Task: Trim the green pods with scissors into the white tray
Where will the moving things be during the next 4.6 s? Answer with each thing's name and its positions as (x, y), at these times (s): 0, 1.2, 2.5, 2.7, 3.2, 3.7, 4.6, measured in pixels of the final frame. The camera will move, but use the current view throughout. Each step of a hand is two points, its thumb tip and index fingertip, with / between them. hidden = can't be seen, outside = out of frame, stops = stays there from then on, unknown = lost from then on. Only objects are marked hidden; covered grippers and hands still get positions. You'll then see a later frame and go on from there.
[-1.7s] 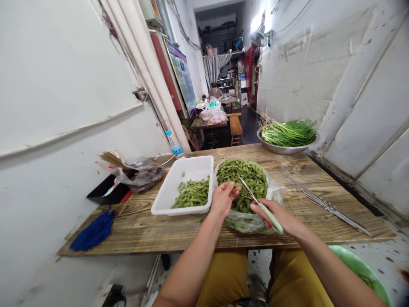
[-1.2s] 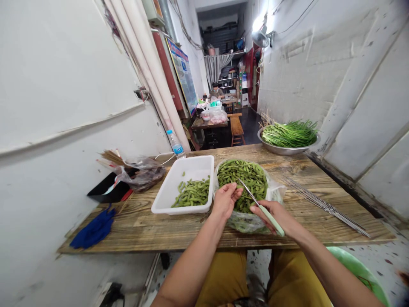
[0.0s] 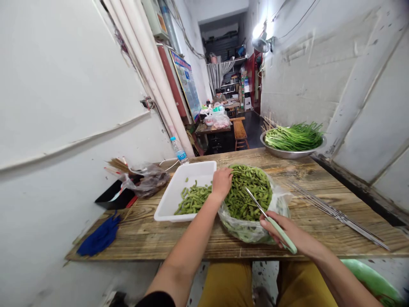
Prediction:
green bean pod: hidden (239, 187) (244, 203) (244, 202) (244, 203) (245, 201) hidden
left hand: (231, 175)/(235, 172) (238, 180)/(239, 187) (248, 198)/(244, 198) (247, 199)/(243, 197) (246, 198)/(247, 199) (245, 201)/(247, 208) (245, 177)/(246, 177)
right hand: (260, 222)/(263, 225) (250, 215)/(253, 221) (252, 222)/(261, 228) (252, 221)/(261, 228) (256, 224)/(260, 224) (256, 222)/(261, 223) (262, 217)/(268, 223)

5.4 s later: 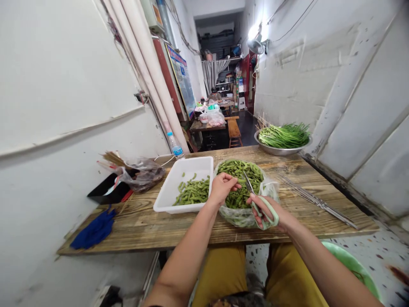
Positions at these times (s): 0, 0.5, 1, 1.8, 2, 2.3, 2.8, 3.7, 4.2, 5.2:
scissors with pale green handles: (258, 200) (259, 201) (257, 200) (264, 200) (269, 198) (269, 200) (259, 201) (257, 202) (256, 203) (265, 201)
green bean pod: hidden hidden hidden hidden hidden (248, 176) (243, 185) (244, 192) (241, 191) (248, 185)
left hand: (239, 178)/(233, 179) (235, 175)/(235, 174) (244, 183)/(241, 183) (213, 174)/(214, 170) (243, 178)/(247, 178) (248, 177)/(251, 178) (245, 185)/(245, 190) (246, 187)/(240, 188) (237, 186)/(234, 187) (248, 184)/(249, 186)
right hand: (250, 193)/(249, 203) (249, 197)/(252, 206) (249, 200)/(255, 209) (259, 196)/(255, 203) (266, 192)/(260, 200) (265, 194)/(263, 204) (248, 204)/(255, 209) (250, 198)/(251, 209) (248, 201)/(250, 210) (259, 195)/(256, 204)

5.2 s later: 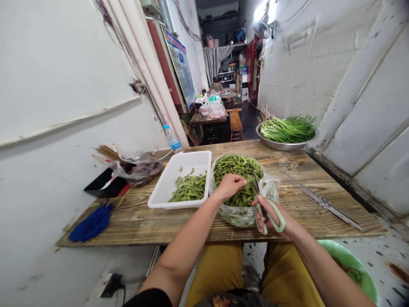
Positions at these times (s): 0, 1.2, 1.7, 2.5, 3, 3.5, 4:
scissors with pale green handles: (263, 201) (252, 202) (256, 200) (270, 198) (258, 203) (251, 204) (252, 203)
green bean pod: (246, 182) (241, 187) (212, 176) hidden hidden hidden hidden
green bean pod: hidden hidden hidden hidden (245, 188) (233, 181) (234, 186)
left hand: (246, 181)/(248, 183) (239, 181)/(236, 182) (214, 178)/(212, 176) (250, 186)/(248, 185) (246, 184)/(244, 184) (237, 181)/(233, 179) (237, 186)/(238, 184)
right hand: (257, 195)/(253, 203) (243, 198)/(246, 209) (250, 193)/(248, 202) (266, 194)/(260, 199) (248, 206)/(251, 210) (242, 204)/(245, 210) (241, 208)/(246, 211)

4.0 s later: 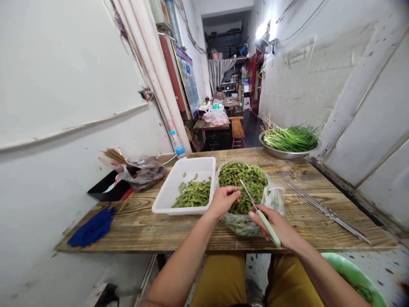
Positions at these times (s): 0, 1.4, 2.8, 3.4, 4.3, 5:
left hand: (243, 193)/(243, 191) (232, 172)/(233, 176) (242, 191)/(238, 192) (244, 191)/(238, 193) (230, 172)/(232, 175) (244, 192)/(244, 195)
right hand: (248, 216)/(252, 219) (258, 208)/(253, 215) (248, 210)/(252, 220) (247, 215)/(254, 223) (256, 202)/(250, 209) (249, 216)/(253, 218)

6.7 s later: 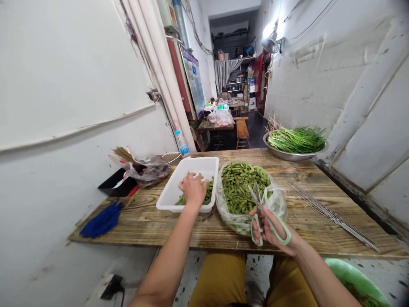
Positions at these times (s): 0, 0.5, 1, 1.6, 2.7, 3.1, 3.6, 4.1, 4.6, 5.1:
green bean pod: hidden hidden (245, 193) (246, 194) (219, 186) hidden hidden hidden hidden hidden
green bean pod: hidden hidden hidden hidden hidden hidden (250, 189) (247, 198) stops
left hand: (206, 180)/(205, 179) (237, 171)/(240, 171) (246, 193)/(247, 195) (246, 194)/(248, 195) (221, 185)/(220, 185) (235, 172)/(237, 173) (250, 189)/(249, 193) (247, 197)/(245, 203) (247, 195)/(246, 197) (246, 192)/(239, 192)
right hand: (261, 205)/(252, 214) (259, 204)/(253, 214) (247, 210)/(252, 218) (249, 215)/(255, 221) (249, 212)/(253, 221) (258, 209)/(253, 217) (259, 209)/(260, 219) (253, 220)/(255, 221) (252, 219)/(255, 220) (252, 210)/(253, 221)

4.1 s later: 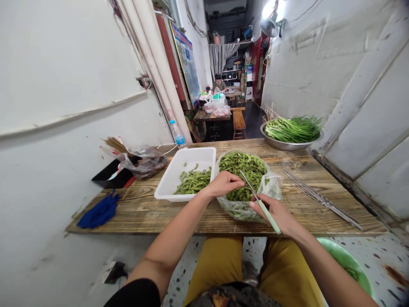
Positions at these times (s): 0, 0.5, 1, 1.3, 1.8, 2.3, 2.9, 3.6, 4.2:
left hand: (245, 184)/(243, 190) (245, 182)/(244, 185) (244, 179)/(237, 180) (245, 180)/(238, 182) (211, 170)/(212, 167) (235, 162)/(237, 162) (245, 181)/(243, 182) (241, 177)/(234, 179) (242, 182)/(239, 181)
right hand: (251, 205)/(253, 207) (249, 204)/(253, 205) (250, 196)/(251, 206) (246, 197)/(251, 206) (255, 191)/(248, 201) (254, 191)/(249, 200) (243, 200)/(250, 207) (249, 192)/(247, 201) (246, 196)/(250, 205)

